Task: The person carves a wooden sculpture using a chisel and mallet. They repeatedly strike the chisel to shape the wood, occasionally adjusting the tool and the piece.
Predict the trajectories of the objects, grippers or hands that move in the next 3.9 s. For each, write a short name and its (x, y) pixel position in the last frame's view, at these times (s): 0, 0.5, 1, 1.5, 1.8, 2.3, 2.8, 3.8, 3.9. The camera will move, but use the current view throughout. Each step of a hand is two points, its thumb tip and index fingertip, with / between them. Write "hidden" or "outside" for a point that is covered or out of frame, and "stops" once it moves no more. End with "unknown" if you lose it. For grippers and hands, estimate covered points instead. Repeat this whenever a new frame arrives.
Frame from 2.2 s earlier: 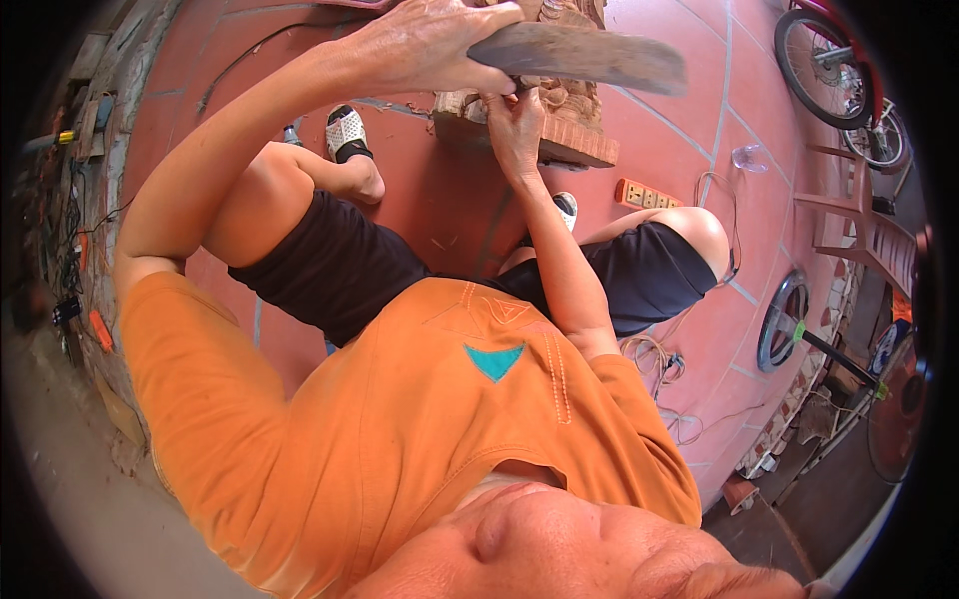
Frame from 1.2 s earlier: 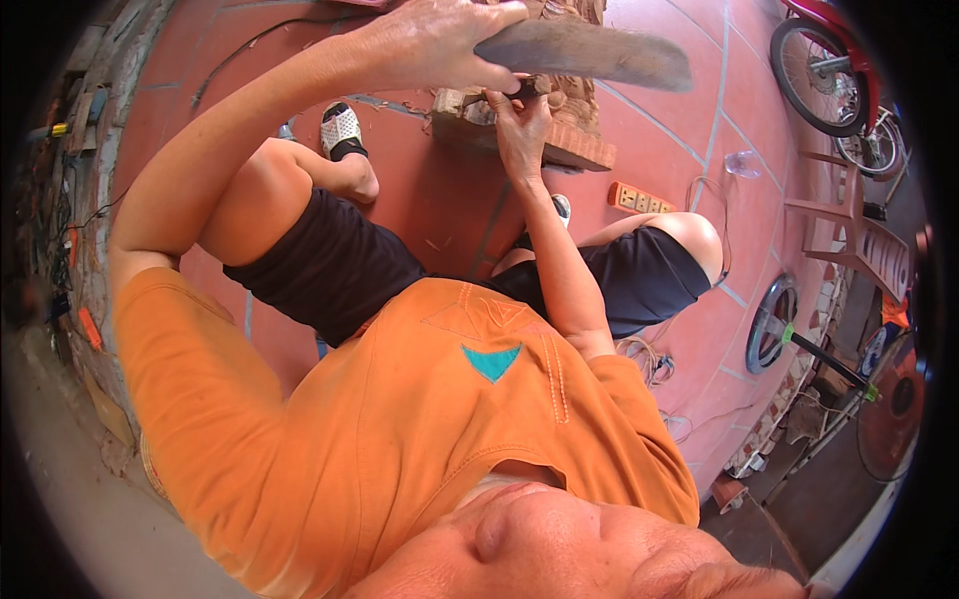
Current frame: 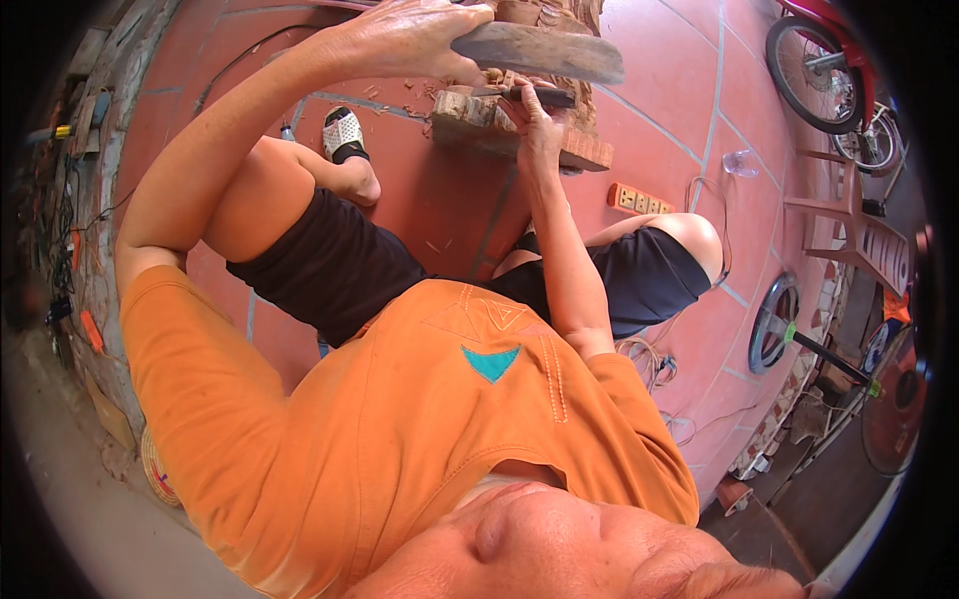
long wooden mallet stick: (468, 42) (471, 43) (476, 45) (480, 45) (478, 45) (481, 51) (489, 35) (459, 57) (462, 56)
dark-handled chisel: (524, 94) (524, 93) (512, 85) (520, 86) (521, 86) (520, 88) (521, 82) (501, 91) (502, 89)
left hand: (476, 77)/(453, 34) (483, 76)/(459, 34) (492, 81)/(467, 34) (498, 83)/(475, 32) (495, 84)/(479, 27) (487, 85)/(472, 40) (506, 75)/(479, 25) (467, 89)/(449, 45) (472, 86)/(452, 43)
right hand: (521, 88)/(533, 81) (507, 88)/(519, 79) (486, 85)/(503, 75) (495, 82)/(508, 75) (495, 81)/(510, 74) (493, 80)/(512, 71) (489, 79)/(505, 74) (477, 88)/(497, 82) (476, 87)/(497, 81)

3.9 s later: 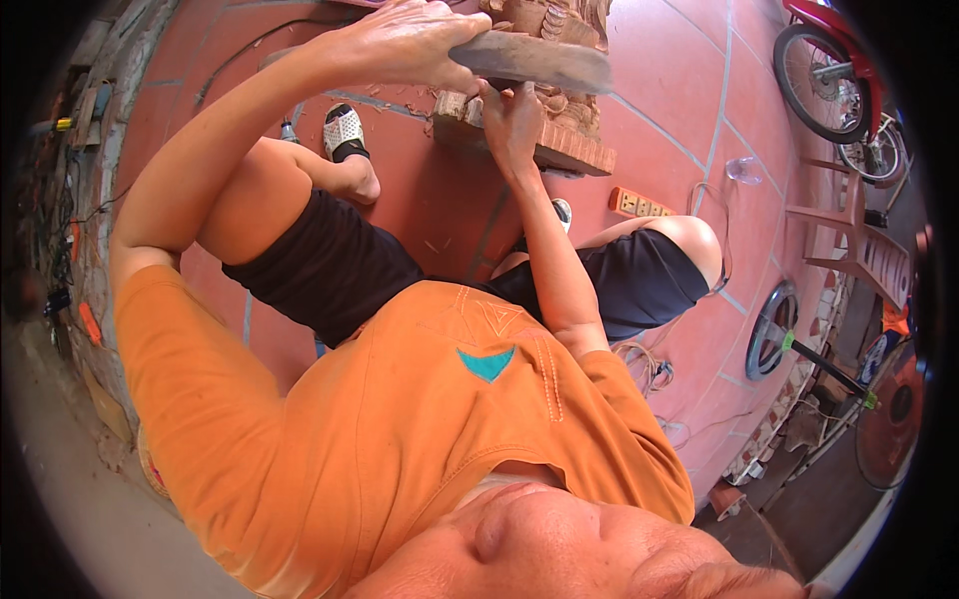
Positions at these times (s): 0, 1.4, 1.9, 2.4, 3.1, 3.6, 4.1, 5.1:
long wooden mallet stick: (465, 52) (485, 38) (461, 41) (457, 65) (472, 42) (464, 53) (468, 55) (450, 85)
dark-handled chisel: (505, 85) (516, 81) (517, 90) (508, 95) (521, 96) (513, 110) (511, 108) (507, 117)
left hand: (474, 83)/(455, 39) (496, 80)/(475, 30) (476, 77)/(448, 34) (461, 93)/(454, 48) (482, 81)/(452, 36) (472, 85)/(444, 43) (476, 89)/(453, 42) (467, 109)/(463, 63)
right hand: (479, 82)/(500, 77) (487, 79)/(505, 69) (497, 88)/(511, 79) (484, 88)/(505, 79) (504, 93)/(518, 86) (491, 106)/(508, 96) (492, 104)/(507, 95) (481, 101)/(503, 88)

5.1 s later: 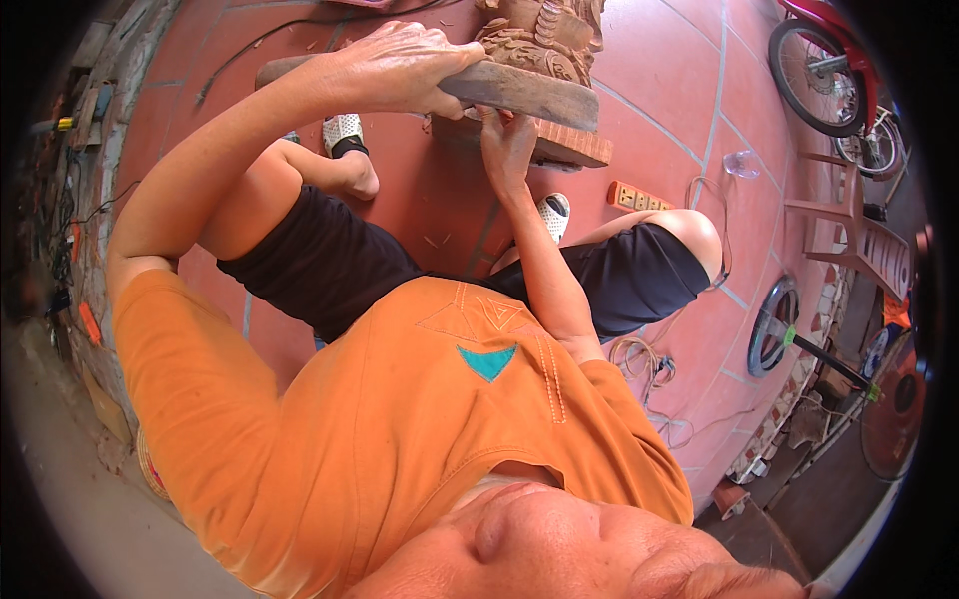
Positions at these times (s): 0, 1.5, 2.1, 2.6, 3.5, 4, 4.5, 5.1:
long wooden mallet stick: (447, 81) (440, 69) (435, 28) (374, 31) (372, 40) (377, 41) (377, 43) (372, 48)
dark-handled chisel: (503, 115) (502, 107) (517, 98) (503, 85) (453, 104) (451, 94) (454, 93) (467, 93)
left hand: (463, 104)/(459, 59) (447, 90)/(451, 44) (441, 58)/(439, 17) (378, 61)/(361, 26) (373, 74)/(356, 40) (381, 78)/(361, 43) stops
right hand: (478, 100)/(499, 87) (481, 97)/(497, 88) (506, 91)/(516, 88) (478, 85)/(495, 74) (440, 102)/(452, 86) (454, 98)/(449, 82) (456, 96)/(451, 82) (471, 91)/(463, 78)

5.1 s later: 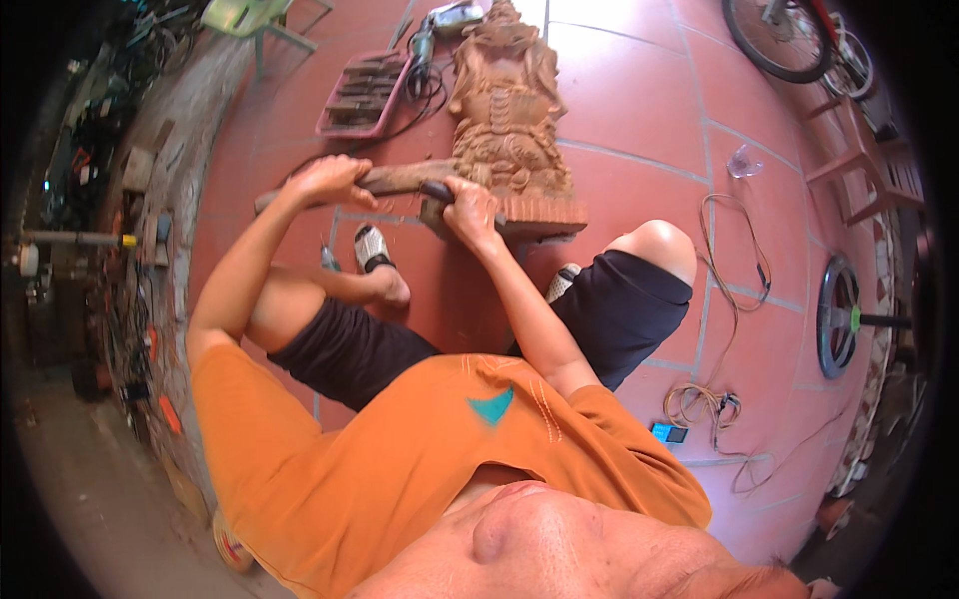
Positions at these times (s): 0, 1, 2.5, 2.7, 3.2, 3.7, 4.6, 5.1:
long wooden mallet stick: (363, 181) (324, 192) (338, 189) (338, 189) (338, 190) (336, 192) (341, 190) (328, 188)
dark-handled chisel: (453, 198) (460, 190) (453, 198) (450, 198) (450, 197) (451, 198) (474, 180) (498, 168)
left hand: (372, 206)/(358, 179) (335, 219)/(332, 189) (339, 219)/(337, 188) (337, 219)/(336, 188) (340, 220)/(337, 188) (339, 222)/(337, 188) (341, 219)/(342, 188) (345, 215)/(363, 178)
right hand: (455, 195)/(446, 186) (460, 193)/(455, 177) (450, 203)/(449, 188) (449, 201)/(447, 187) (451, 197)/(447, 185) (453, 198)/(449, 185) (455, 179)/(467, 173) (499, 147)/(494, 151)

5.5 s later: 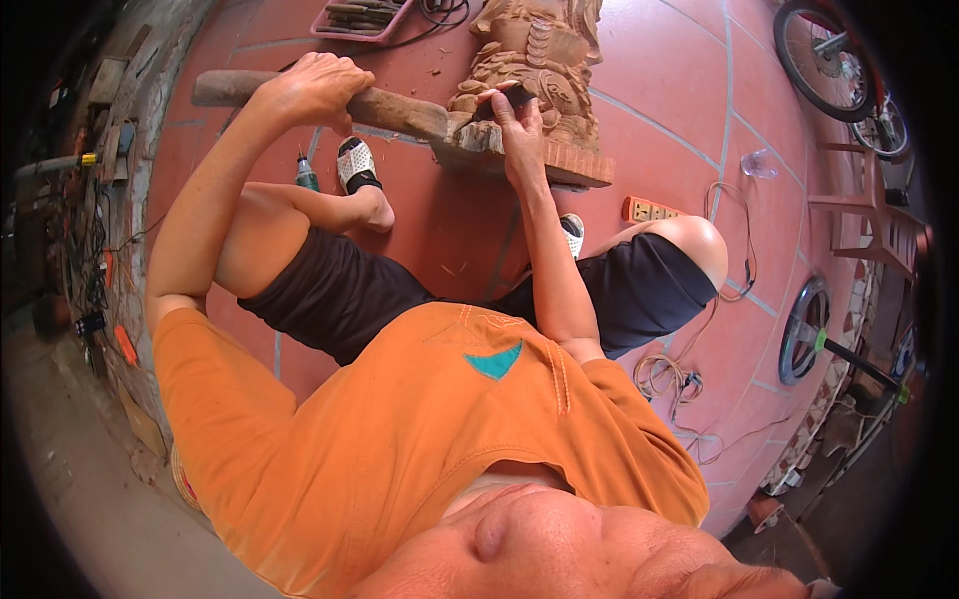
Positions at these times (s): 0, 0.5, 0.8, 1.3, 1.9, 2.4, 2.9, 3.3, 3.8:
dark-handled chisel: (502, 102) (500, 106) (531, 109) (530, 115) (535, 121) (547, 126) stops
right hand: (498, 94)/(500, 87) (477, 116)/(489, 96) (515, 109)/(529, 94) (520, 113)/(534, 99) (517, 125)/(530, 111) (531, 125)/(544, 114) stops

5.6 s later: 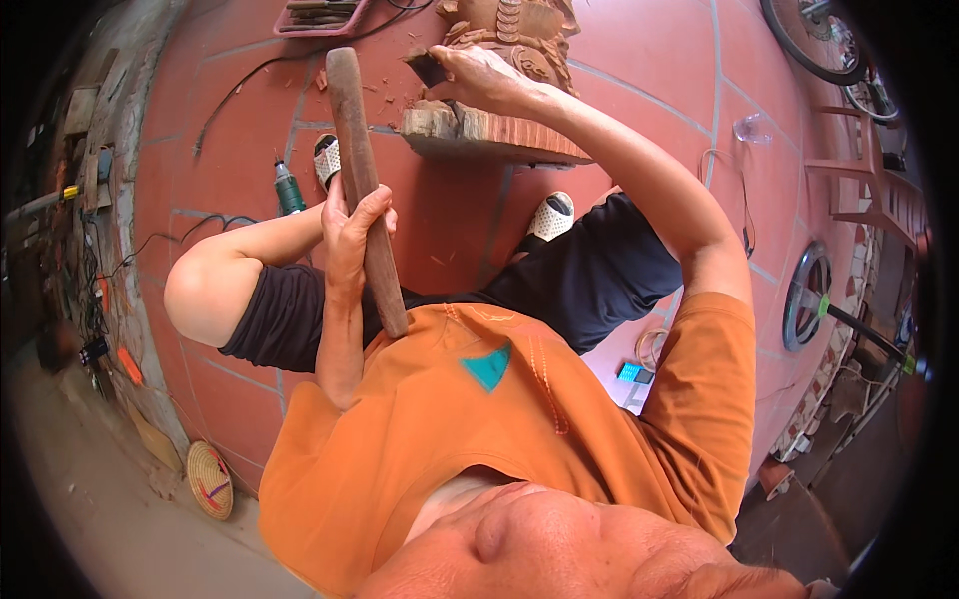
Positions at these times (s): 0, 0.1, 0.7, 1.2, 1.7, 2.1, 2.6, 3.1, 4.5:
long wooden mallet stick: (363, 192) (371, 180) (384, 175) (384, 175) (384, 175) (385, 175) (382, 174) (387, 170) (392, 167)
dark-handled chisel: (432, 72) (432, 71) (432, 72) (442, 74) (443, 78) (441, 77) (438, 78) (440, 80) (444, 86)
left hand: (385, 186)/(371, 164) (398, 180)/(378, 158) (414, 180)/(388, 152) unknown

